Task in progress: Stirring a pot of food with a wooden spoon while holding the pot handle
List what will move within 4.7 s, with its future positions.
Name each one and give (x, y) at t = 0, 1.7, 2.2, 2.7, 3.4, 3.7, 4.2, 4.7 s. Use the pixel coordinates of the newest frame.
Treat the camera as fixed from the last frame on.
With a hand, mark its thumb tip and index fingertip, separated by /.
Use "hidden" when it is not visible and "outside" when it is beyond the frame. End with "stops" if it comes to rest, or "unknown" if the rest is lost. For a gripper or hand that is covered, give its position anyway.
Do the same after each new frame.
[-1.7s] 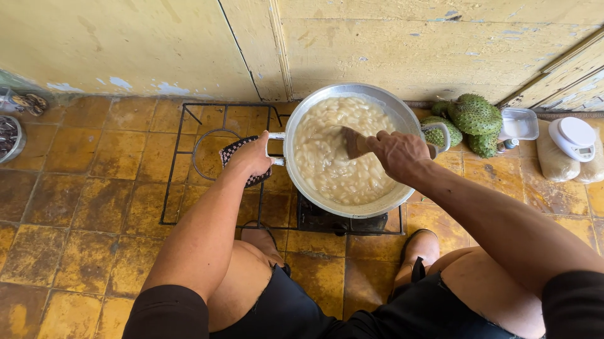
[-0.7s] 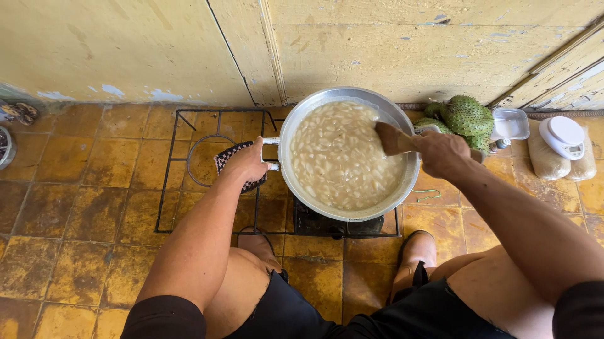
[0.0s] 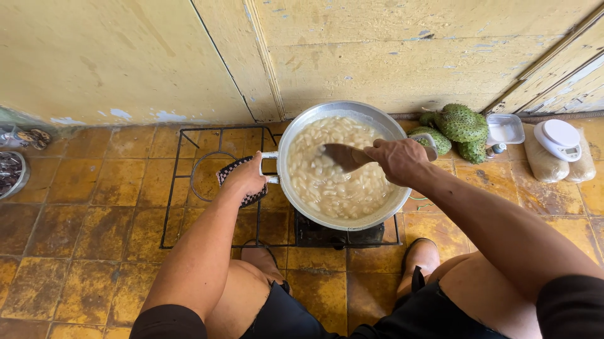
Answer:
wooden spoon: (373, 155) (403, 147) (404, 168) (380, 162) (398, 159) (382, 166) (423, 157) (390, 177)
right hand: (385, 166)/(371, 156) (419, 154)/(409, 159) (413, 180)/(405, 171) (392, 168)/(374, 160) (419, 172)/(395, 161) (389, 177)/(379, 169) (440, 167)/(415, 156) (391, 190)/(388, 185)

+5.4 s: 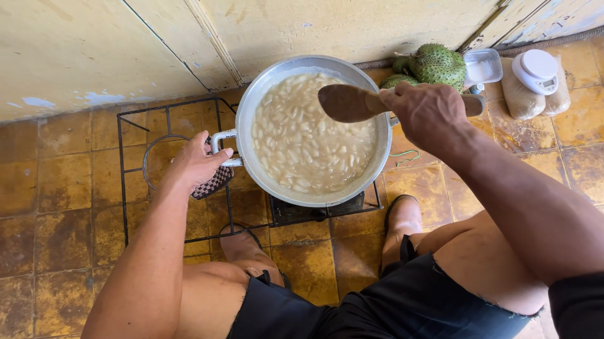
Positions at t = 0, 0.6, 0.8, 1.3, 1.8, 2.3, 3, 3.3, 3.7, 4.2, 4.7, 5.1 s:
wooden spoon: (389, 103) (350, 129) (356, 129) (410, 126) (354, 137) (355, 126) (353, 118) (348, 131) (364, 124) (376, 116) (351, 132) (377, 113)
left hand: (227, 150)/(203, 133) (228, 151)/(205, 131) (229, 151)/(204, 132) (230, 148)/(207, 128) (233, 148)/(212, 127) stops
right hand: (412, 108)/(384, 100) (355, 139)/(342, 128) (366, 140)/(352, 129) (424, 137)/(399, 127) (355, 149)/(346, 136) (377, 128)/(353, 128) (355, 130)/(345, 118) (349, 140)/(336, 128) (384, 131)/(363, 123) (392, 130)/(368, 117) (357, 143)/(343, 129) (398, 113)/(369, 105)

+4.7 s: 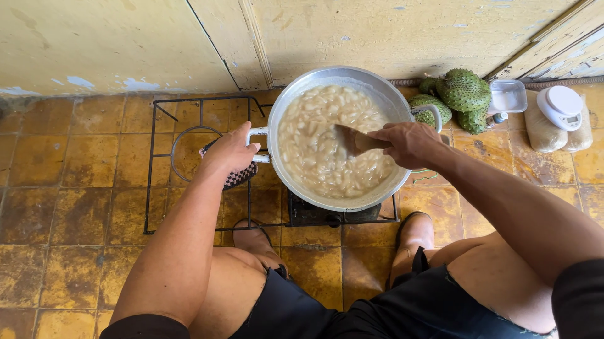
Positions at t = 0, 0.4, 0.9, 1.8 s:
wooden spoon: (379, 141) (409, 125) (399, 145) (410, 116)
right hand: (384, 151)/(372, 138) (430, 127)/(402, 117) (404, 156)/(391, 145) (427, 116)/(400, 108)

